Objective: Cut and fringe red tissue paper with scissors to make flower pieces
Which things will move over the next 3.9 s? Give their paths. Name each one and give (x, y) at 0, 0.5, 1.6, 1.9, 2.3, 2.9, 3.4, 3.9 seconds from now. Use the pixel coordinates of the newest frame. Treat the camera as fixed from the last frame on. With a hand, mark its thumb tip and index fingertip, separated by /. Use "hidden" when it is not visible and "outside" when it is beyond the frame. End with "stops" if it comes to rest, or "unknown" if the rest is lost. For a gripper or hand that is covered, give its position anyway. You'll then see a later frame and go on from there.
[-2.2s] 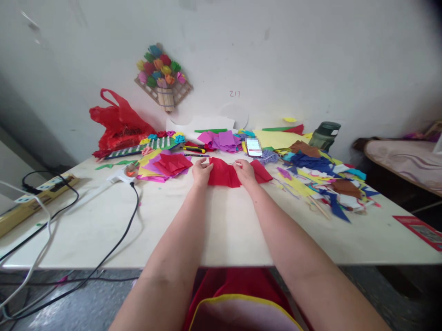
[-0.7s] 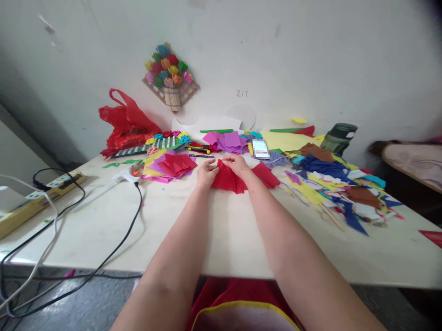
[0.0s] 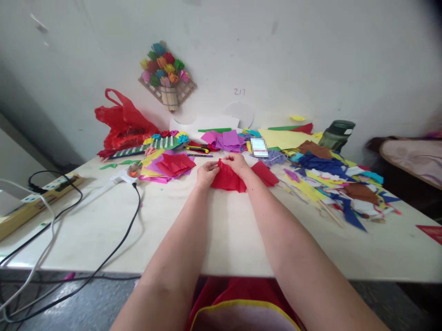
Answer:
left hand: (220, 169)/(220, 163) (219, 167)/(220, 164) (221, 168)/(219, 168) (222, 168)/(219, 168) (221, 168)/(218, 168) (219, 172)/(218, 173) (216, 173)/(216, 175) (215, 174)/(214, 174)
right hand: (222, 160)/(223, 162) (222, 160)/(223, 162) (220, 162)/(220, 162) (225, 164)/(220, 161) (218, 162)/(222, 163) (219, 160)/(221, 161) (218, 160)/(218, 161) (219, 158)/(218, 154)

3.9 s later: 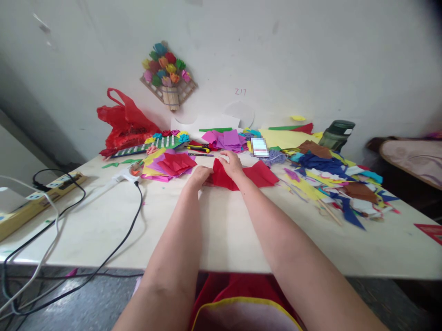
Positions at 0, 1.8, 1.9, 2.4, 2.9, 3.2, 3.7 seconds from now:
red tissue paper strip: (229, 179) (242, 175) (243, 174) (243, 174) (244, 174) (233, 177) (236, 176)
right hand: (220, 157)/(218, 154) (212, 173)/(213, 163) (217, 174)/(219, 164) (218, 176)/(219, 168) (221, 175)/(222, 167) (231, 173)/(232, 165) (239, 167)/(237, 164)

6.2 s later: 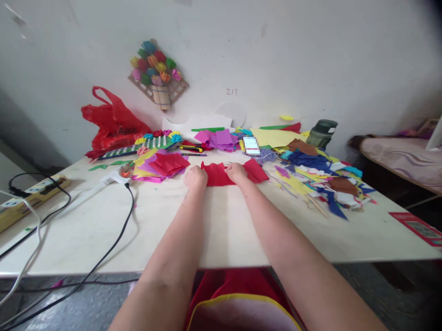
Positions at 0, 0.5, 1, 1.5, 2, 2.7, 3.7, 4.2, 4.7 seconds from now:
red tissue paper strip: (225, 175) (224, 175) (223, 175) (223, 175) (231, 172) (238, 171) stops
right hand: (225, 170)/(226, 171) (226, 170)/(227, 170) (226, 170)/(226, 170) (227, 172)/(225, 167) (221, 172)/(218, 172) (216, 174)/(217, 169) (206, 179)/(206, 170) unknown

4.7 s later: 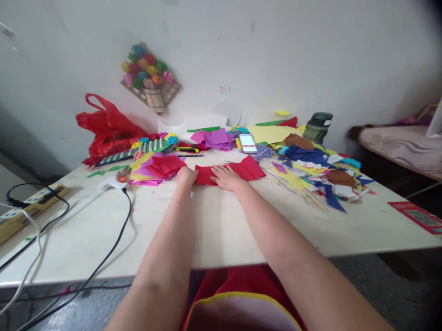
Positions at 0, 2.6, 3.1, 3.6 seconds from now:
left hand: (197, 171)/(192, 174) (215, 171)/(209, 169) unknown

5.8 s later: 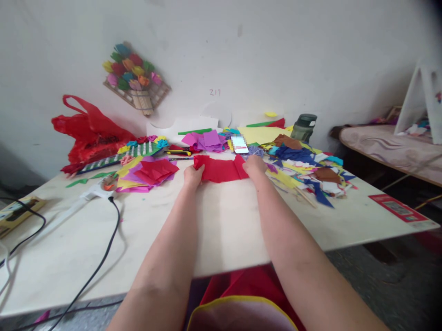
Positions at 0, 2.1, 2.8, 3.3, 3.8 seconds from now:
red tissue paper strip: (221, 169) (207, 166) (203, 165) (199, 163) hidden
black-handled scissors: hidden (246, 162) (227, 170) (224, 176) (215, 175)
left hand: (204, 165)/(203, 171) (198, 162)/(198, 166) (196, 160)/(195, 161) (190, 158)/(190, 160) unknown

